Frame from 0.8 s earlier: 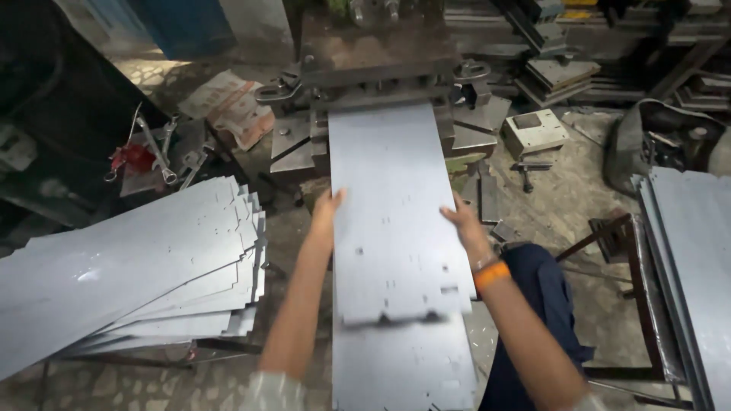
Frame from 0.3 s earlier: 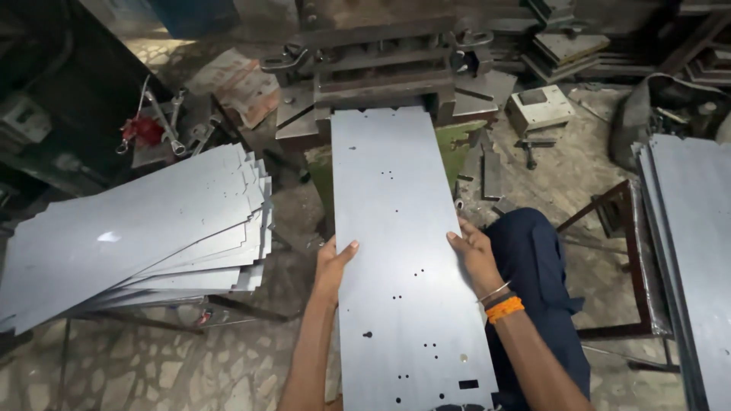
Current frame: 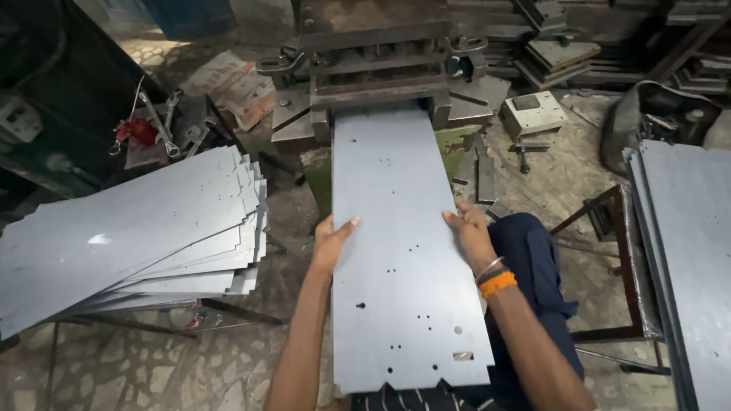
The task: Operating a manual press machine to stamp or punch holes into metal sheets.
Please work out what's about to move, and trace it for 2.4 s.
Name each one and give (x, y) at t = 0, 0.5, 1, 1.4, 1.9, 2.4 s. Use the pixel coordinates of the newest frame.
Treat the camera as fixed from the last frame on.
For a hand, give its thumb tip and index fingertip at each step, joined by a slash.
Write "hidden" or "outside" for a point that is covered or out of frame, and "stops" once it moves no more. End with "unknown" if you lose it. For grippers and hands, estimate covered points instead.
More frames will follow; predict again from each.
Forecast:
punched gray metal sheet: (401, 234) (386, 230) (396, 227) stops
punched gray metal sheet: (123, 232) (123, 232) (123, 232) (105, 254) (195, 274) (342, 255)
left hand: (361, 220)/(355, 218) (350, 232)/(333, 228) (208, 199)/(185, 190) (251, 250)/(228, 236) (176, 295)/(191, 303) (301, 292)/(296, 268)
right hand: (449, 213)/(452, 213) (420, 215)/(444, 201) (300, 233)/(294, 223) (280, 254)/(293, 246) (310, 287)/(314, 295) (433, 252)/(412, 246)

